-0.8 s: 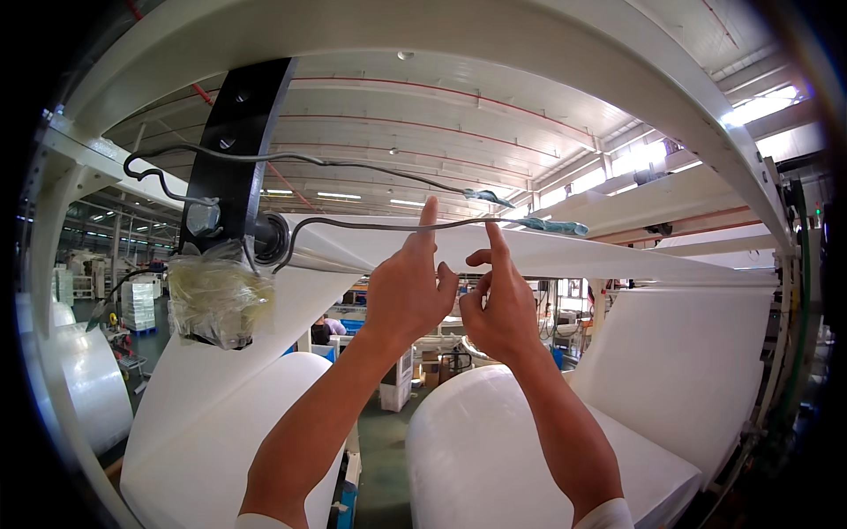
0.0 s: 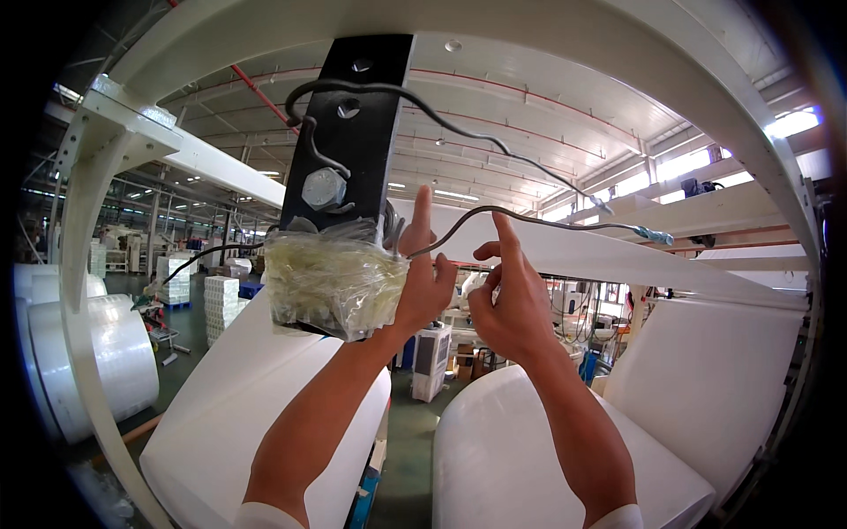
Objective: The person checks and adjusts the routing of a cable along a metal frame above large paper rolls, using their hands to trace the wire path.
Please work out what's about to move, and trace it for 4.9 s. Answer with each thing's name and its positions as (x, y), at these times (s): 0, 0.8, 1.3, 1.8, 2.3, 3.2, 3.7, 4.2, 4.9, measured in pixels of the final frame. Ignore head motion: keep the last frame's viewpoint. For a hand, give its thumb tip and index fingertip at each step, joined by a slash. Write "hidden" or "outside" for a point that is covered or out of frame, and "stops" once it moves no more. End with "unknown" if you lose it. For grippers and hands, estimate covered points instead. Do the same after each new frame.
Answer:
left hand: (446, 259)/(417, 186) (461, 261)/(420, 182) (464, 260)/(425, 179) (462, 266)/(427, 183) (468, 258)/(431, 179) (492, 259)/(431, 181) (477, 260)/(433, 179) (476, 267)/(483, 210) (490, 263)/(491, 217)
right hand: (483, 291)/(499, 213) (460, 266)/(474, 204) (462, 268)/(470, 198) (463, 266)/(467, 202) (462, 265)/(469, 207) (468, 261)/(483, 211) (469, 266)/(475, 210) (521, 266)/(532, 222) (534, 276)/(534, 231)

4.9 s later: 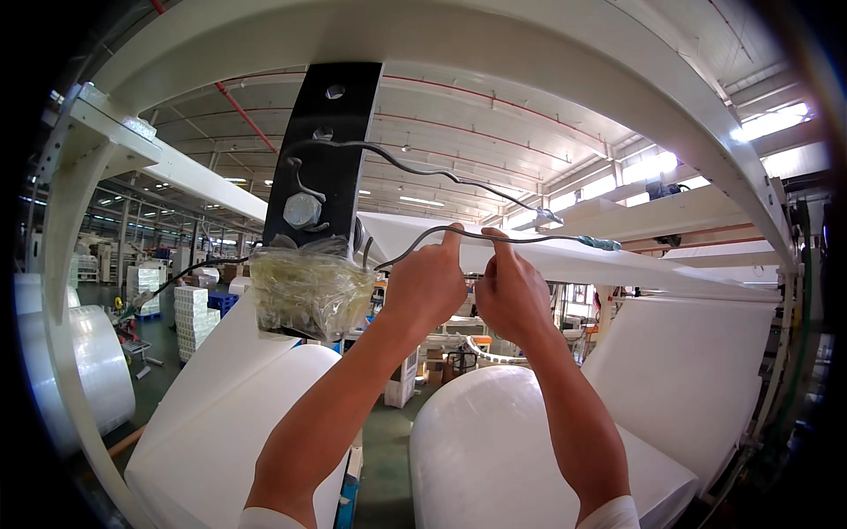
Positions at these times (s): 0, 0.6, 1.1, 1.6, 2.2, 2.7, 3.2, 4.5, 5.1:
bent dark wire with taped tip: (404, 168) (446, 165) (443, 169) (412, 163) (387, 155) (371, 127) (367, 128) (389, 163) (400, 162)
left hand: (448, 271)/(449, 228) (444, 266)/(447, 223) (450, 268)/(449, 237) (433, 354)/(448, 305) (408, 114)/(390, 125) (404, 109)/(396, 125) (399, 115)/(392, 126) (342, 119)/(389, 140) (328, 42)/(379, 81)
right hand: (490, 282)/(489, 241) (466, 189)/(468, 178) (453, 191)/(470, 192) (459, 191)/(460, 199) (419, 189)/(406, 187) (396, 178)/(403, 184) (425, 190)/(414, 193) (401, 192)/(443, 208) (445, 197)/(406, 182)

